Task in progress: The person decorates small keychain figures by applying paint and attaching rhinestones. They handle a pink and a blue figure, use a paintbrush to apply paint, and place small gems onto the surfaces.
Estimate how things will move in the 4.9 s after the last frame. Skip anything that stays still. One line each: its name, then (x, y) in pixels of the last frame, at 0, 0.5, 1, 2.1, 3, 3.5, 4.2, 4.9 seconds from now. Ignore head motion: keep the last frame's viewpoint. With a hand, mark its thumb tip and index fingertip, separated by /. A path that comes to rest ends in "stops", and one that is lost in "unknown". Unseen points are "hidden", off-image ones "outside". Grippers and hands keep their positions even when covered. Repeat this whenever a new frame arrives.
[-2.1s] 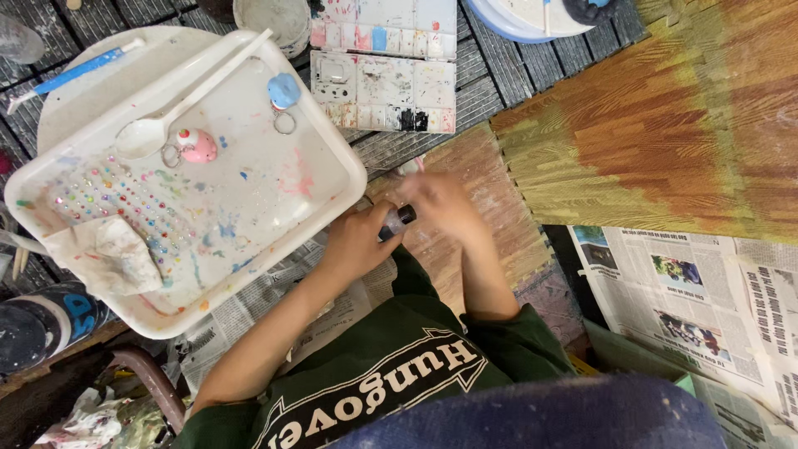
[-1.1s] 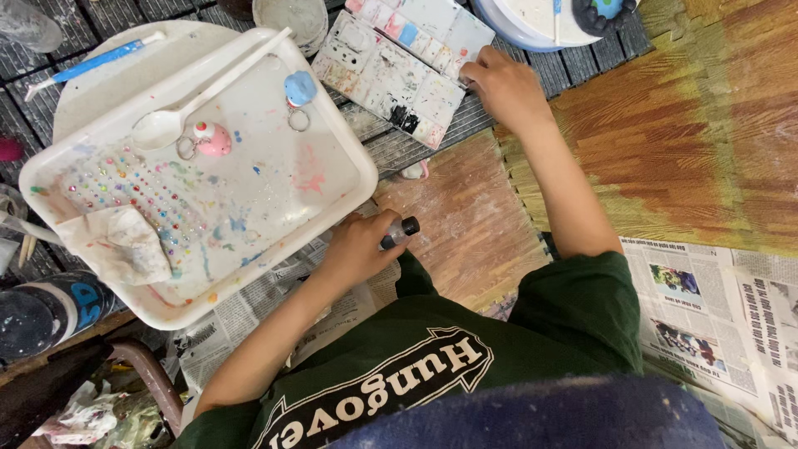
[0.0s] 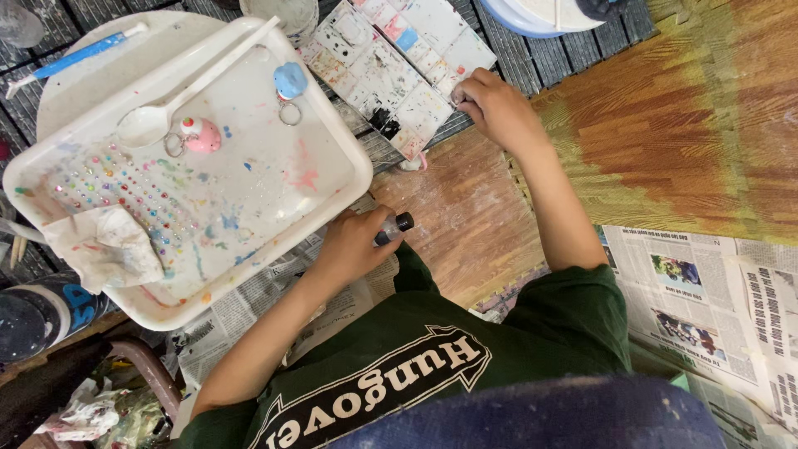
small clear bottle with black label: (388, 231) (385, 229) (383, 230) (384, 231) (382, 231) (370, 234) (369, 233) (364, 231)
black bottle cap: (404, 221) (401, 219) (399, 220) (399, 220) (397, 220) (385, 223) (381, 222) (377, 220)
left hand: (399, 239)/(390, 217) (398, 235)/(388, 217) (399, 235)/(387, 217) (399, 237)/(387, 213) (397, 237)/(384, 216) (389, 238)/(375, 218) (388, 236)/(373, 215) (384, 235)/(368, 215)
right hand: (460, 108)/(461, 99) (478, 109)/(479, 108) (460, 103)/(464, 87) (480, 97)/(479, 94) (465, 100)/(467, 95) (456, 111)/(462, 109) (393, 169)/(409, 149) (399, 163)/(411, 146)

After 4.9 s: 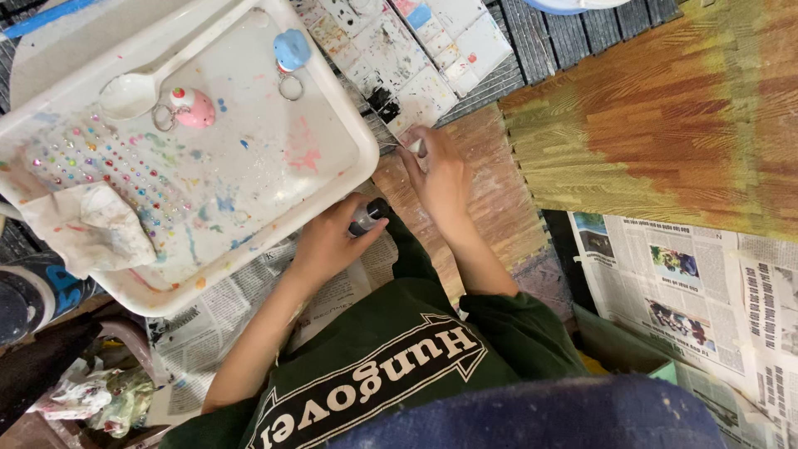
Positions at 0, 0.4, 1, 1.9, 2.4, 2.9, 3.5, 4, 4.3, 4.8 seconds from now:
right hand: (401, 150)/(416, 133) (401, 150)/(409, 139) (397, 149)/(415, 131) (416, 145)/(430, 124) (414, 142)/(423, 126) (415, 142)/(421, 124) (440, 125)/(448, 133) (411, 146)/(423, 122) (414, 148)/(427, 114) (430, 143)/(438, 111)

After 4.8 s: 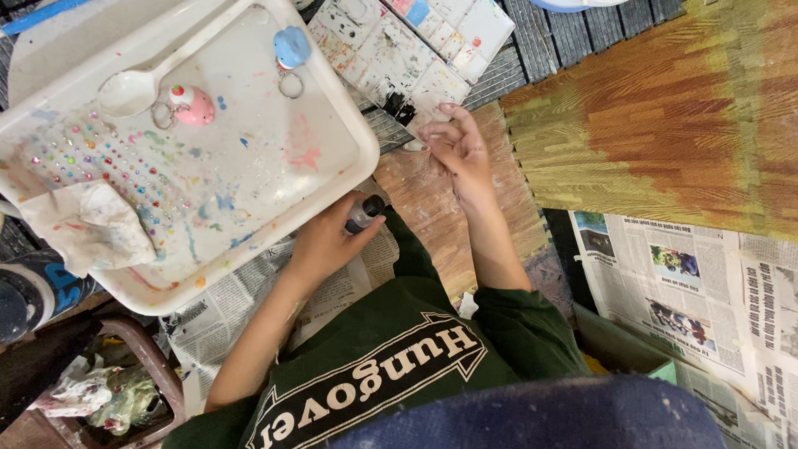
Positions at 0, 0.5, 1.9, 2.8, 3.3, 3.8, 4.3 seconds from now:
small clear bottle with black label: (359, 218) (355, 223) (79, 324) (68, 304) (79, 309) (78, 306) (142, 306)
black bottle cap: (373, 206) (370, 212) (56, 315) (44, 287) (64, 292) (64, 288) (141, 299)
paint-stained white tissue: (90, 227) (90, 227) (80, 219) (98, 229) (82, 229) (63, 229) (45, 245)
left hand: (380, 222)/(363, 198) (379, 228)/(363, 204) (108, 283)/(87, 292) (95, 267)/(77, 276) (107, 271)/(75, 277) (98, 270)/(72, 280) (185, 262)/(150, 279)
right hand: (431, 141)/(440, 109) (448, 153)/(443, 122) (153, 243)/(101, 219) (124, 245)/(43, 216) (112, 257)/(44, 236) (140, 300)/(74, 269) (423, 136)/(449, 118)

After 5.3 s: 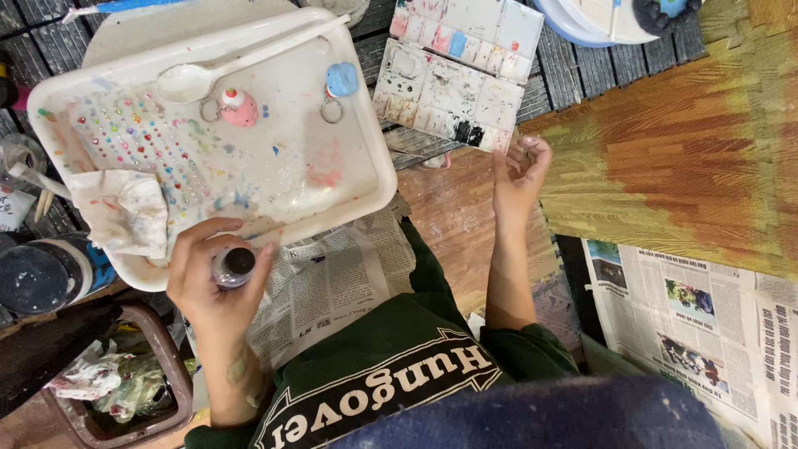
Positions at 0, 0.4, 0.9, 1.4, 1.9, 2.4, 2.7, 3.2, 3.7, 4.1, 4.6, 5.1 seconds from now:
small clear bottle with black label: (231, 268) (221, 272) (218, 270) (214, 272) (215, 274) (230, 269) (230, 269) (231, 268) (230, 267) (231, 268) (228, 269) (224, 269)
black bottle cap: (238, 261) (228, 263) (224, 262) (221, 263) (221, 265) (237, 261) (237, 260) (239, 260) (237, 259) (238, 259) (234, 260) (230, 262)
right hand: (495, 152)/(525, 137) (436, 145)/(443, 116) (443, 141)/(444, 109) (444, 141)/(442, 97) (444, 139)/(441, 97) (464, 147)/(479, 125) (450, 168)/(454, 148) (438, 140)/(445, 109) (447, 136)/(461, 119) (441, 143)/(451, 117) (439, 139)/(447, 103) (436, 139)/(436, 109)

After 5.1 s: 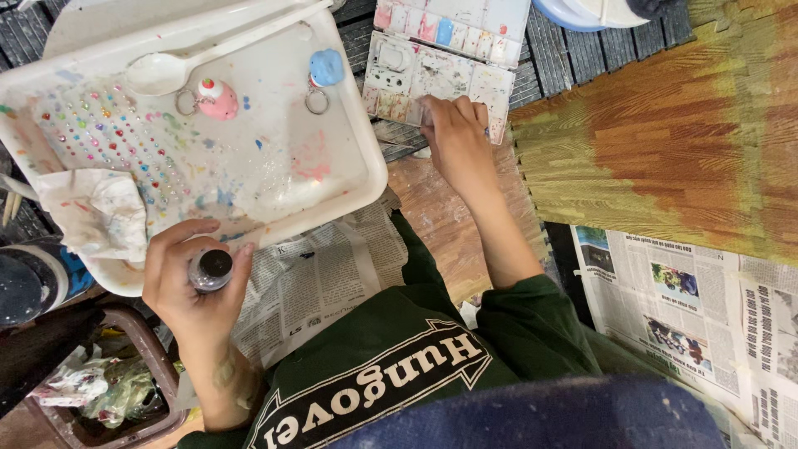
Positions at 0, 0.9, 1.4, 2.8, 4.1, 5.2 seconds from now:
small clear bottle with black label: (208, 271) (248, 267) (357, 228) (355, 239) (312, 234) (466, 141)
black bottle cap: (214, 263) (258, 259) (374, 218) (366, 224) (328, 170) (320, 180)
left hand: (249, 243)/(218, 251) (289, 246)/(259, 241) (371, 237)/(357, 208) (381, 249)/(372, 224) (338, 247)/(330, 216) (349, 212)/(311, 155)
right hand: (425, 132)/(424, 101) (456, 125)/(475, 110) (375, 229)/(378, 203) (378, 235)/(371, 215) (337, 174)/(336, 156) (457, 152)/(478, 120)

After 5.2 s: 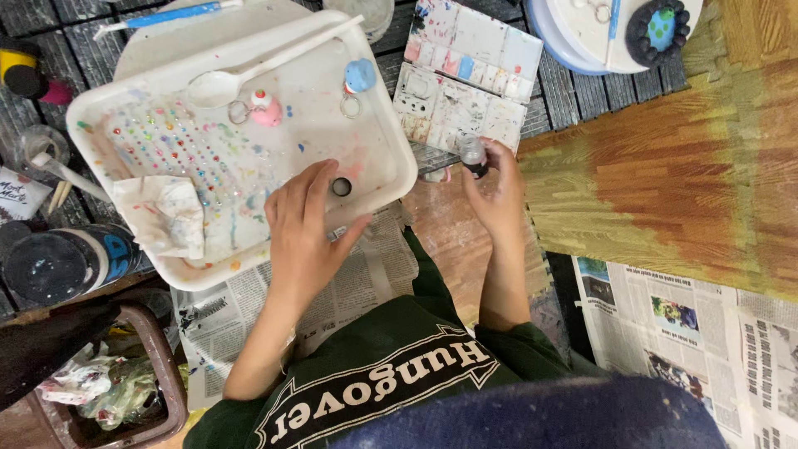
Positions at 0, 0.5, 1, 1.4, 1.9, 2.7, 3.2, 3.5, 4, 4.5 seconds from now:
right hand: (465, 168)/(485, 139) (449, 170)/(463, 140) (454, 168)/(469, 138) (462, 169)/(474, 139) (460, 169)/(474, 136) (461, 168)/(474, 141) (463, 168)/(476, 141) (463, 168)/(475, 140) (464, 164)/(475, 138) (465, 159)/(478, 134)

